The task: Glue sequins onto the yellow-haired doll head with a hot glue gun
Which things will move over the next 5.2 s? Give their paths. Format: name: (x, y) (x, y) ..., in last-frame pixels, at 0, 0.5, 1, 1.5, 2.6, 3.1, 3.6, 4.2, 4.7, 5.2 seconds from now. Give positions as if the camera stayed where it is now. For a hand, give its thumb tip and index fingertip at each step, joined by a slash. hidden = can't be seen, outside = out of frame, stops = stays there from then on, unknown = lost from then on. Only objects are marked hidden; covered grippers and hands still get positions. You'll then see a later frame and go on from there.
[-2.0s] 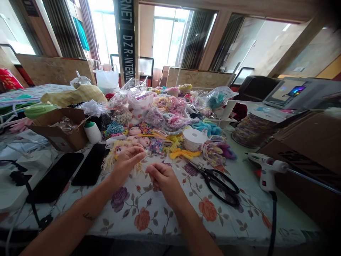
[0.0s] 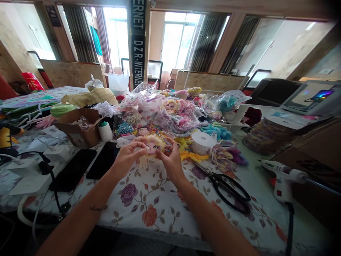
yellow-haired doll head: (151, 146) (163, 148) (167, 150) (164, 150) (163, 148) (165, 149) (163, 148) (162, 145) stops
left hand: (147, 148)/(146, 150) (163, 152)/(161, 153) (165, 151)/(164, 152) (164, 158)/(163, 159) (164, 153)/(163, 155) (166, 157)/(166, 158) (165, 156)/(165, 157) (163, 154)/(164, 156) stops

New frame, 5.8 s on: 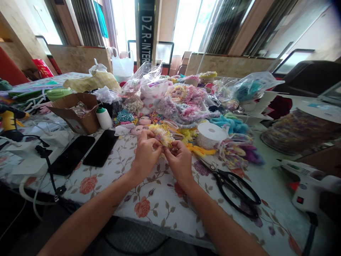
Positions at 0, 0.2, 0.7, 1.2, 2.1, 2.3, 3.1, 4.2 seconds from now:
right hand: (164, 146)/(169, 148) (164, 145)/(170, 146) (165, 144)/(171, 145) (164, 145)/(171, 147) (165, 146)/(172, 149) (165, 146)/(172, 149) (166, 147)/(174, 150) (167, 147)/(176, 150)

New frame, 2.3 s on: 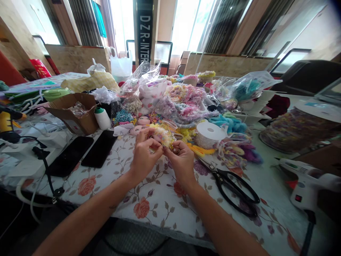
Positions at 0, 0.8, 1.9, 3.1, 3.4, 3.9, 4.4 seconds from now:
left hand: (160, 146)/(161, 149) (161, 146)/(162, 149) (161, 147)/(162, 150) (160, 146)/(161, 151) (161, 146)/(161, 151) (161, 144)/(161, 147) (145, 130)/(140, 122)

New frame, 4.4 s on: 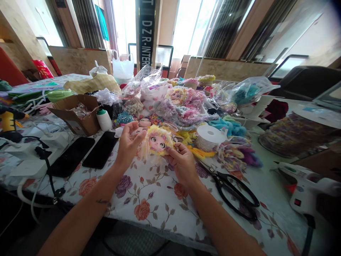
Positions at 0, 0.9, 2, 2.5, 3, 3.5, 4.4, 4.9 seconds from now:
yellow-haired doll head: (157, 142) (139, 144) stops
small shiny sequin: hidden hidden (181, 165) (176, 159) (177, 161) (175, 162) hidden hidden
left hand: (147, 132)/(142, 124) (142, 142)/(134, 131) (180, 161)/(181, 162) (178, 158)/(180, 162) (178, 160)/(176, 165) (178, 165)/(175, 160) (170, 158)/(170, 164) (178, 164)/(176, 162)
right hand: (168, 145)/(173, 147) (199, 138)/(199, 142) (187, 155)/(187, 158) (180, 162)/(174, 161) (182, 156)/(178, 157) (176, 159)/(177, 164) stops

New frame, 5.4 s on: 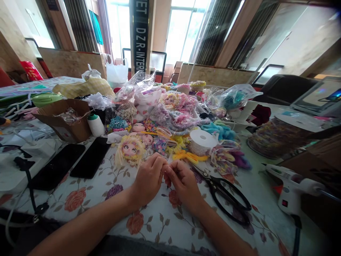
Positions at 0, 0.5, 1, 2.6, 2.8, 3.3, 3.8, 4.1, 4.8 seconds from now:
white hot glue gun: (293, 183) (293, 183) (293, 183) hidden (308, 191) (225, 188) (227, 194) stops
small shiny sequin: hidden (173, 174) (168, 164) hidden hidden hidden hidden hidden hidden
left hand: (166, 164)/(166, 171) (173, 174)/(169, 176) (169, 166)/(168, 168) (165, 162)/(162, 165) (165, 163)/(163, 167) (164, 171)/(164, 173) (172, 169)/(173, 170) (172, 170)/(172, 173) (170, 176)/(171, 179)
right hand: (166, 167)/(169, 175) (178, 158)/(179, 166) (170, 163)/(171, 170) unknown

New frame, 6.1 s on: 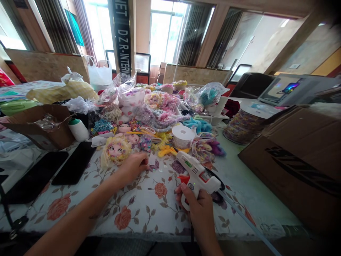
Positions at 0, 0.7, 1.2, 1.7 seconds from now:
white hot glue gun: (198, 177) (184, 175) (187, 176) (189, 175)
left hand: (147, 166)/(146, 166) (161, 182)/(159, 178) (163, 187)/(160, 183) (161, 185)/(161, 188)
right hand: (179, 183)/(178, 188) (163, 180)/(169, 171) (162, 183)/(169, 178) (164, 178)/(171, 174)

